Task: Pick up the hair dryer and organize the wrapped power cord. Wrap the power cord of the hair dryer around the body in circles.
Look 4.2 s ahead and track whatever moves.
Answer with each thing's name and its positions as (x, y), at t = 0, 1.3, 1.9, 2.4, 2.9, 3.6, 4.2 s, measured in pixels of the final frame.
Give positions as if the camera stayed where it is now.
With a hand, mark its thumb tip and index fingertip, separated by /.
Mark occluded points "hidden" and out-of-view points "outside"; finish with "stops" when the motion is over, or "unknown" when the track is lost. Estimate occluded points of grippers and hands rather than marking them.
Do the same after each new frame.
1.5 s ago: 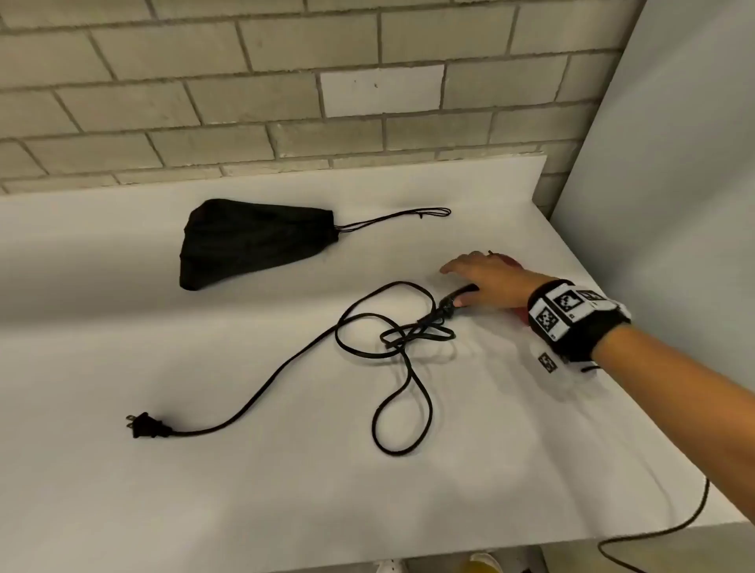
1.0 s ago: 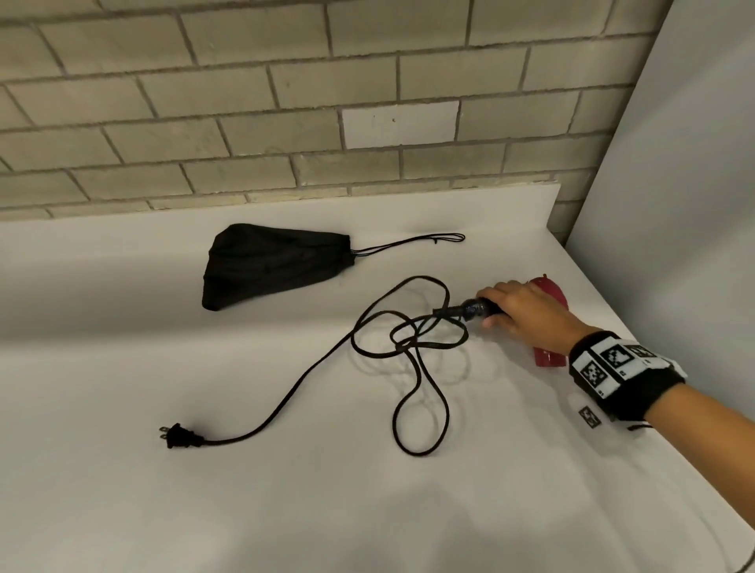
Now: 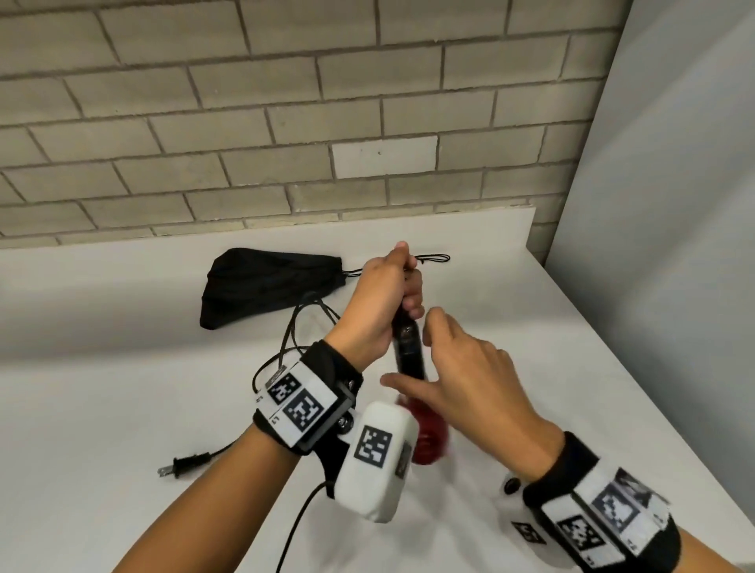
red hair dryer with black power cord: (422, 423) (247, 458) hidden hidden (295, 432) (381, 469) (381, 465)
left hand: (405, 244)/(415, 268) (333, 317)/(254, 329) unknown
right hand: (380, 378)/(422, 340) (511, 284)/(542, 282) unknown

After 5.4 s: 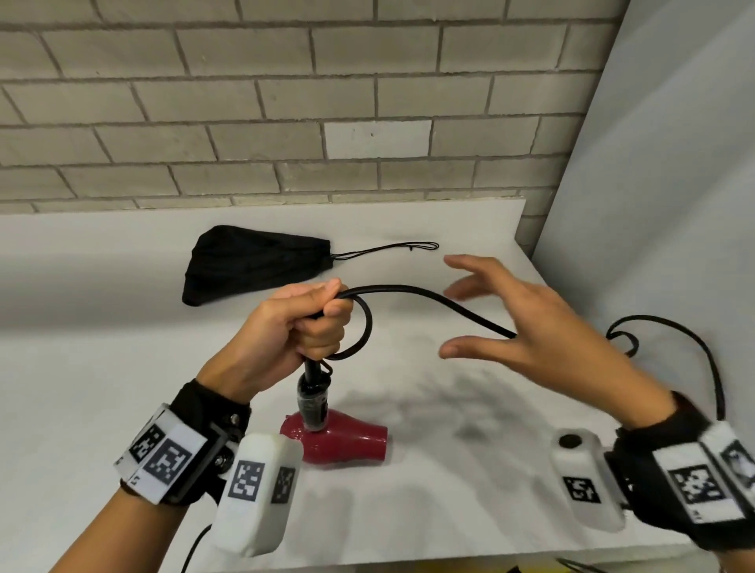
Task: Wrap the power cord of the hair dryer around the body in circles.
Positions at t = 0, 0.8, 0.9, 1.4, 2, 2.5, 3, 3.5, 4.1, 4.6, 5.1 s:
red hair dryer with black power cord: (326, 436) (336, 435) (339, 437) (352, 445) (331, 430) (280, 425) (304, 425) (353, 418) (334, 447) (359, 447) (274, 413)
left hand: (342, 278)/(328, 312) (363, 274)/(364, 308) (370, 274)/(370, 310) (397, 298)/(399, 334) (390, 304)/(371, 348) (303, 275)/(286, 320) (290, 237)/(314, 269) (360, 261)/(395, 280) (371, 264)/(415, 335) (394, 289)/(401, 340) (276, 237)/(259, 281)
right hand: (442, 353)/(441, 266) (416, 398)/(418, 402) (395, 388)/(394, 399) (350, 335)/(343, 323) (448, 309)/(485, 302) (615, 299)/(592, 307) (541, 361)/(518, 366) (397, 450)/(381, 476) (466, 247)/(466, 263) (434, 280)/(443, 294) (531, 322)/(551, 313)

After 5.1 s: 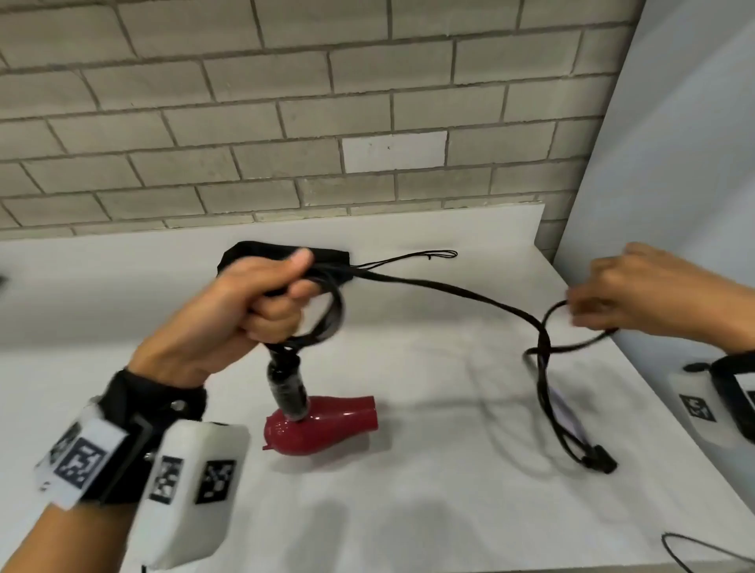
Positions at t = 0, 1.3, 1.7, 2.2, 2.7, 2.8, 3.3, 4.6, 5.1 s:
red hair dryer with black power cord: (309, 424) (235, 418) (294, 420) (287, 427) (294, 430) (295, 428) (277, 423) (372, 427) (390, 430)
left hand: (311, 253)/(295, 296) (196, 224)/(189, 257) (248, 227)/(244, 259) (261, 234)/(257, 269) (268, 242)/(264, 273) (267, 243)/(263, 275) (245, 239)/(243, 271) (406, 287)/(436, 313) (445, 289)/(437, 345)
right hand: (560, 329)/(581, 318) (651, 405)/(627, 405) (526, 447)/(497, 403) (532, 428)/(512, 415) (544, 432)/(533, 388) (560, 429)/(537, 400) (669, 470)/(693, 424) (394, 377)/(394, 401) (428, 311)/(412, 317)

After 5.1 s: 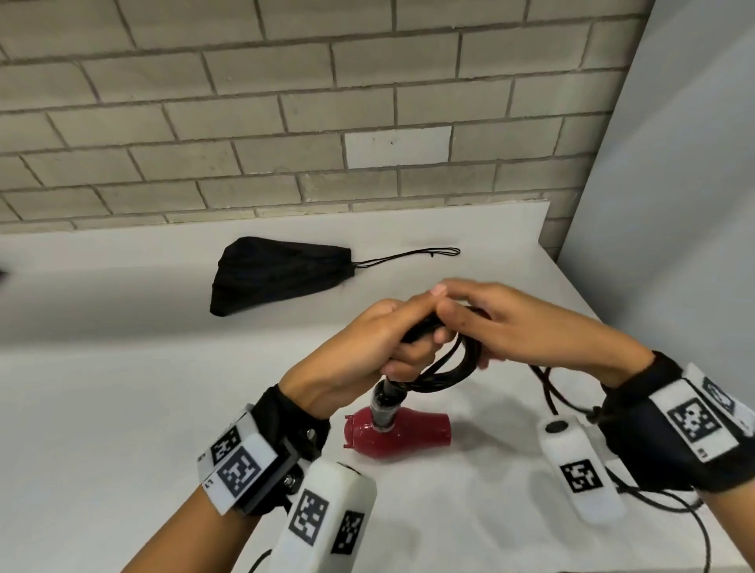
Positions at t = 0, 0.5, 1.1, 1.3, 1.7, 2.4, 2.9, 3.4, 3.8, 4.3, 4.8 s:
red hair dryer with black power cord: (389, 432) (392, 446) (389, 445) (374, 440) (295, 411) (353, 425) (357, 427) (379, 429) stops
left hand: (448, 289)/(439, 346) (422, 284)/(429, 319) (399, 273)/(389, 306) (384, 272)/(370, 304) (308, 246)/(299, 279) (365, 263)/(355, 302) (339, 241)/(365, 267) (410, 278)/(445, 298) (410, 263)/(438, 329) (378, 277)/(377, 329) (386, 271)/(389, 316)
right hand: (430, 311)/(413, 317) (447, 312)/(423, 323) (484, 321)/(473, 335) (573, 303)/(597, 318) (697, 349)/(722, 359) (445, 307)/(464, 311) (532, 405)/(503, 382) (416, 375)/(386, 382) (427, 285)/(450, 275) (637, 243)/(625, 278) (499, 324)/(480, 287)

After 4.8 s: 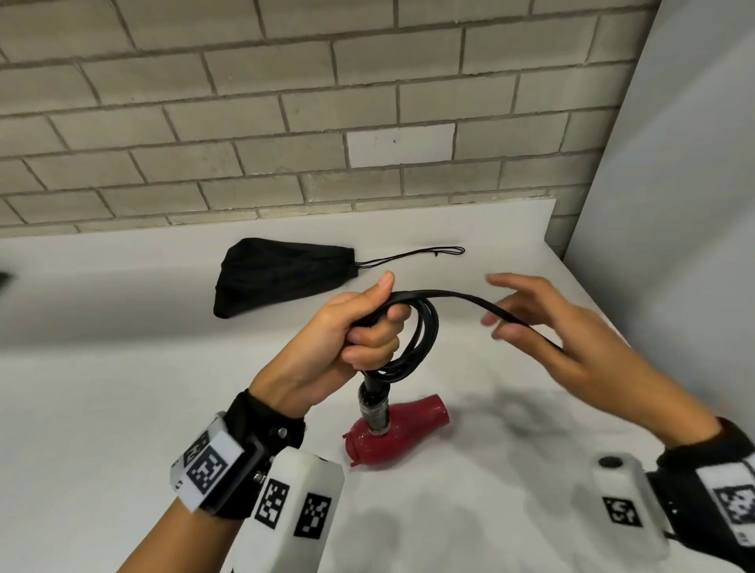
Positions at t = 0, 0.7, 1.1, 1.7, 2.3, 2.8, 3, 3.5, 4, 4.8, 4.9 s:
left hand: (391, 274)/(394, 321) (389, 271)/(420, 296) (438, 312)/(452, 346) (426, 269)/(407, 362) (434, 294)/(431, 350) (455, 343)/(453, 360) (448, 318)/(435, 369) (444, 312)/(417, 354) (432, 315)/(393, 361) (350, 274)/(374, 284) (360, 278)/(390, 285)
right hand: (508, 329)/(488, 290) (483, 411)/(446, 396) (396, 335)/(382, 324) (453, 381)/(424, 340) (434, 330)/(422, 345) (445, 330)/(454, 334) (446, 332)/(431, 343) (437, 246)/(462, 294) (486, 209)/(490, 258) (520, 424)/(519, 427) (486, 458)/(489, 459)

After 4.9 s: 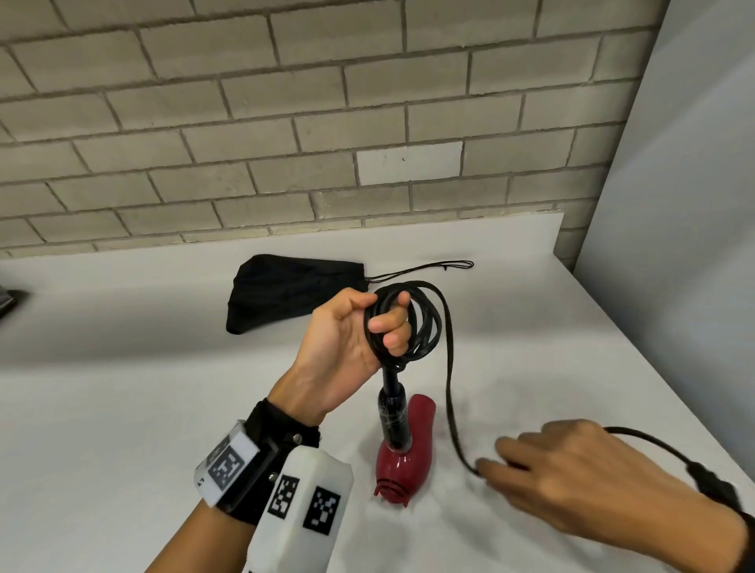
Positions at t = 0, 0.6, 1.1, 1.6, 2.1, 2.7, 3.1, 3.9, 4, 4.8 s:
red hair dryer with black power cord: (403, 452) (413, 462) (420, 436) (409, 446) (403, 447) (405, 463) (416, 481) (417, 479) (417, 479) (419, 470)
left hand: (377, 296)/(407, 303) (420, 301)/(457, 341) (432, 242)/(445, 321) (380, 239)/(388, 299) (392, 279)/(407, 297) (434, 277)/(488, 339) (494, 416)/(473, 400) (481, 385)/(444, 345) (475, 373)/(445, 343) (465, 342)/(454, 325)
right hand: (506, 478)/(509, 479) (421, 285)/(410, 284) (461, 283)/(452, 313) (478, 324)/(477, 330) (546, 407)/(493, 385) (425, 368)/(433, 355) (433, 388)/(414, 331) (461, 299)/(478, 274) (456, 302)/(470, 298) (480, 365)/(453, 336)

